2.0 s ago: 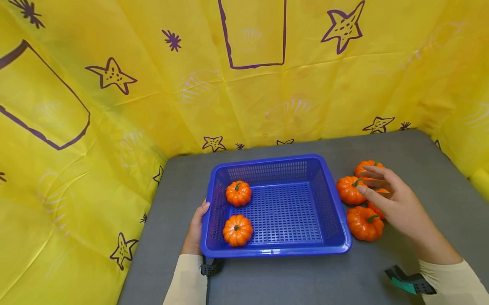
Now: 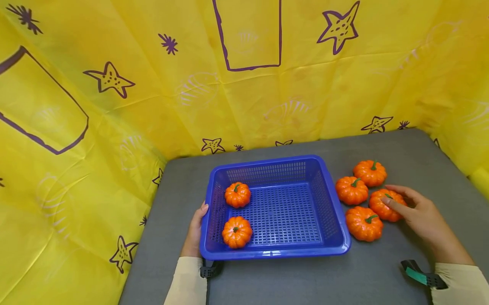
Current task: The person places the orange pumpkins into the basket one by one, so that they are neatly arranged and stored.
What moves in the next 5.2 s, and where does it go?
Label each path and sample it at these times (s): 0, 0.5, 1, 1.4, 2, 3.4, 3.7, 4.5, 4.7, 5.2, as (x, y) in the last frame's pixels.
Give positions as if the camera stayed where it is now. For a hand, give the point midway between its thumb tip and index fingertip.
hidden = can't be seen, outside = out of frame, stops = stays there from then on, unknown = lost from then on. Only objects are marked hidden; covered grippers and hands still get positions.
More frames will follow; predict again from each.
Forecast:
small orange pumpkin: (387, 205) (389, 204) (389, 205) (389, 205) (389, 204) (391, 198) (391, 196) (386, 193) (383, 192) (363, 190)
right hand: (385, 194) (386, 195) (390, 195) (390, 195) (391, 195) (393, 187) (394, 186) (391, 182) (388, 181) (368, 182)

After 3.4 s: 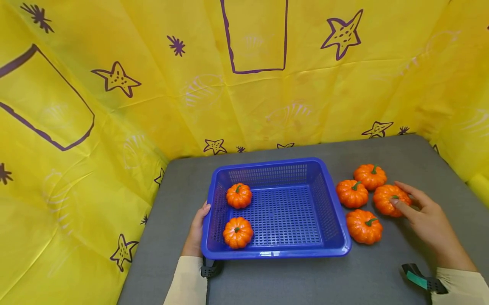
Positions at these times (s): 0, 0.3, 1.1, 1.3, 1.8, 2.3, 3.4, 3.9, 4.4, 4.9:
small orange pumpkin: (391, 200) (392, 198) (387, 195) (385, 193) (366, 191) (341, 189) (303, 175) (290, 171) (277, 168) (266, 165)
right hand: (393, 191) (393, 189) (391, 185) (388, 185) (369, 184) (342, 182) (302, 167) (287, 163) (273, 159) (261, 157)

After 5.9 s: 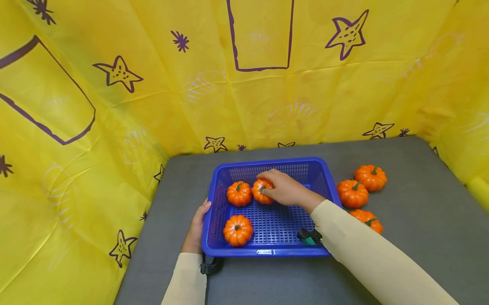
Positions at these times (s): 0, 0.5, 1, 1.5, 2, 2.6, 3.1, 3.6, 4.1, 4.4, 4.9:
right hand: (257, 186) (258, 191) (259, 190) (258, 185) (258, 182) (260, 171) (264, 166) (269, 163) (282, 165) (288, 165) (298, 162)

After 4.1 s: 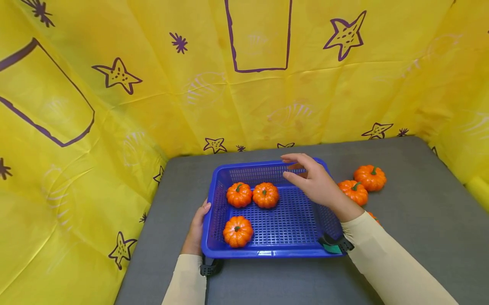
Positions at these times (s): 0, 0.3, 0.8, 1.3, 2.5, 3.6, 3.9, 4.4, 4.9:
right hand: (281, 166) (287, 166) (297, 163) (312, 162) (364, 183) (367, 212) (364, 218) stops

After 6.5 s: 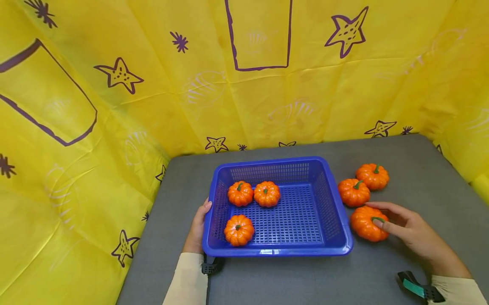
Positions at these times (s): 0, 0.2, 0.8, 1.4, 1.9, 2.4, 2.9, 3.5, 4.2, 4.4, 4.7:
small orange pumpkin: (370, 224) (371, 222) (377, 213) (377, 209) (377, 206) (371, 203) (357, 199) (332, 206) (303, 208) (297, 210) (290, 212)
right hand: (372, 215) (374, 214) (382, 205) (384, 201) (385, 199) (379, 197) (365, 195) (335, 201) (304, 205) (297, 207) (288, 209)

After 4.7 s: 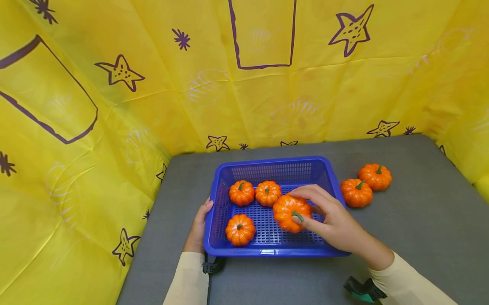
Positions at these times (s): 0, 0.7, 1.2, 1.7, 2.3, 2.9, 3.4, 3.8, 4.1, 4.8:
small orange pumpkin: (292, 213) (274, 220) (270, 222) (271, 229) stops
right hand: (291, 210) (269, 215) (263, 217) (264, 225) (268, 228) (270, 228) (272, 222) (282, 211) (294, 201) (328, 178)

